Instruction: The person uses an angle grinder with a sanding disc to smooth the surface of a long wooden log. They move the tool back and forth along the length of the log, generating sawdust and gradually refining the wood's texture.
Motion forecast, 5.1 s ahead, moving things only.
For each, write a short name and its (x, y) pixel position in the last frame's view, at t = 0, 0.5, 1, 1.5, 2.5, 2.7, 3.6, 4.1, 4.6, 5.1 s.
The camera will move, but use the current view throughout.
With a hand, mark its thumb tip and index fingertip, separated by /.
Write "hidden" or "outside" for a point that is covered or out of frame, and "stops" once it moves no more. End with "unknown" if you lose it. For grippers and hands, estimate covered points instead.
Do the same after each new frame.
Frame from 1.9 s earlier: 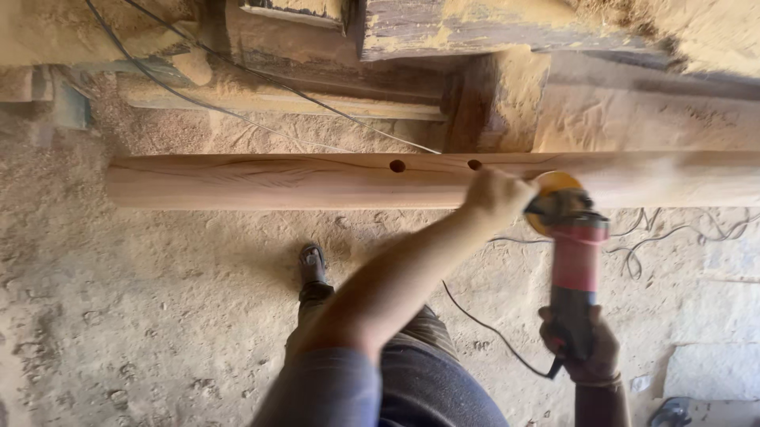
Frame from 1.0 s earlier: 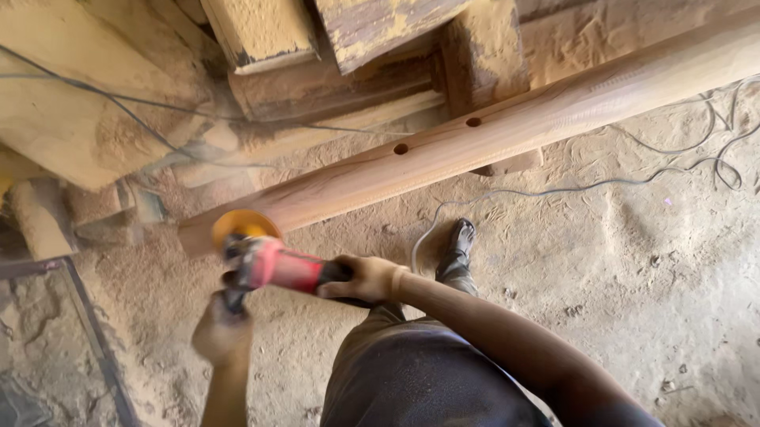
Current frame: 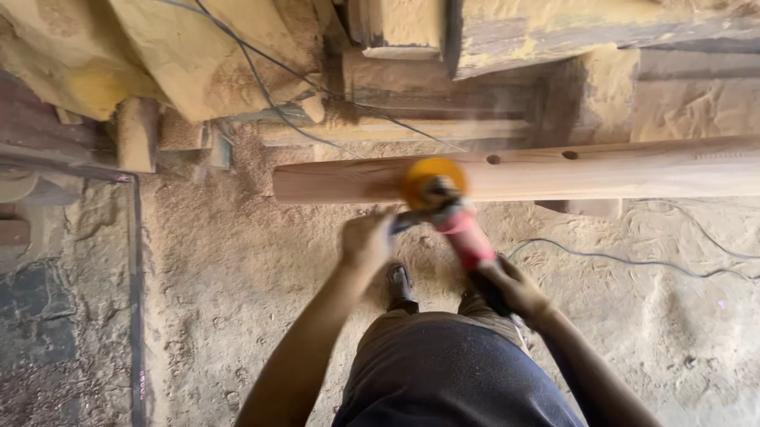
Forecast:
red angle grinder with yellow sanding disc: (458, 231) (354, 179) (643, 261) (407, 234) (541, 272) (607, 266) (581, 246) (691, 270) outside outside
left hand: (392, 215)/(392, 214) (289, 175)/(295, 174) (575, 196)/(570, 194) (348, 232)/(344, 233) (480, 263)/(486, 255) (555, 243)/(552, 242) (515, 243)/(516, 226) (610, 253)/(618, 245) outside/(755, 222) (744, 212)/(730, 217)
right hand: (484, 266)/(479, 262) (388, 205)/(384, 224) (661, 308)/(618, 306) (437, 269)/(441, 261) (548, 318)/(560, 293) (598, 318)/(601, 305) (619, 274)/(609, 274) (727, 298)/(708, 299) outside outside

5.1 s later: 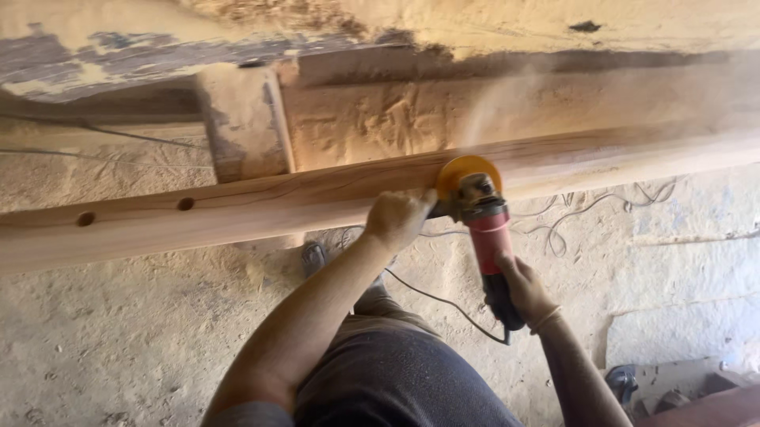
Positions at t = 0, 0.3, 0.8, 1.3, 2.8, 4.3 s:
red angle grinder with yellow sanding disc: (488, 232) (416, 241) (267, 228) (484, 224) (244, 220) (235, 238)
left hand: (430, 199)/(424, 203) (346, 224)/(347, 216) (205, 241)/(195, 235) (411, 201)/(413, 196) (174, 223)/(171, 231) (172, 261)/(165, 267)
right hand: (506, 255)/(491, 270) (429, 264)/(431, 268) (305, 255)/(304, 240) (517, 260)/(494, 249) (269, 238)/(268, 234) (283, 256)/(278, 248)

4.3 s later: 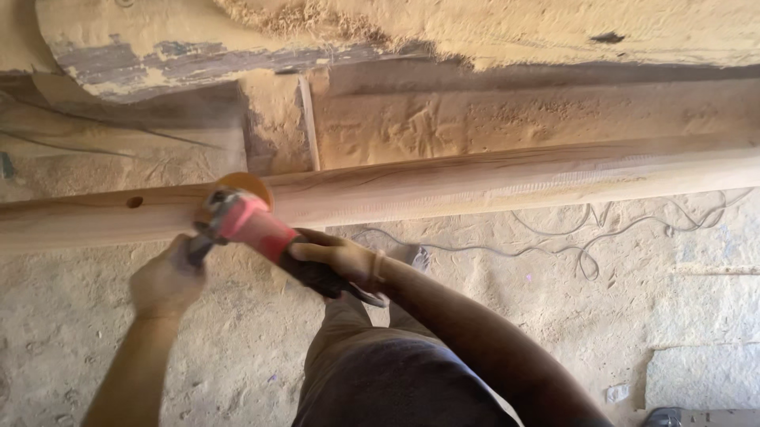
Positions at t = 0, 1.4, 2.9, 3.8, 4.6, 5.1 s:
red angle grinder with yellow sanding disc: (261, 231) (250, 259) (575, 267) (320, 252) (612, 256) (440, 250)
left hand: (206, 250)/(200, 255) (206, 281)/(199, 284) (528, 228)/(529, 226) (276, 269)/(269, 269) (559, 219)/(550, 220) (382, 256)/(382, 239)
right hand: (300, 247)/(299, 242) (286, 296)/(297, 265) (572, 299)/(543, 306) (352, 288)/(379, 264) (622, 285)/(591, 301) (462, 285)/(464, 286)

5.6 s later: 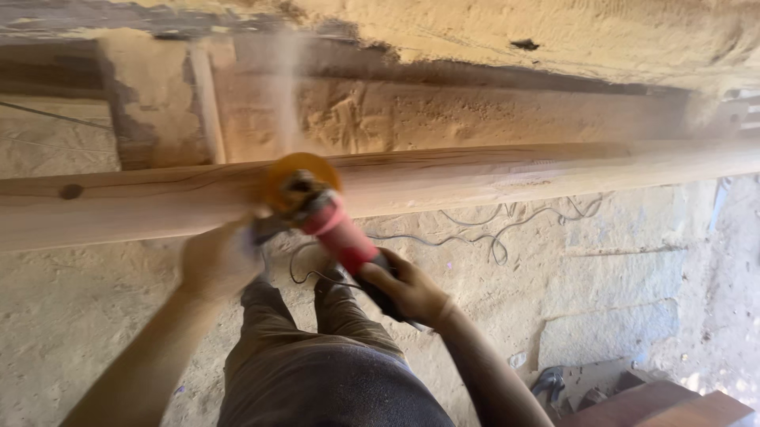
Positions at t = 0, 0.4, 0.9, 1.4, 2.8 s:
red angle grinder with yellow sanding disc: (336, 232) (510, 232) (384, 199) (11, 214) outside
left hand: (257, 240)/(258, 218) (445, 198)/(443, 194) (311, 180)/(309, 185) outside outside
right hand: (366, 270)/(362, 262) (530, 264)/(509, 276) (411, 225)/(401, 237) (35, 229)/(86, 245) outside

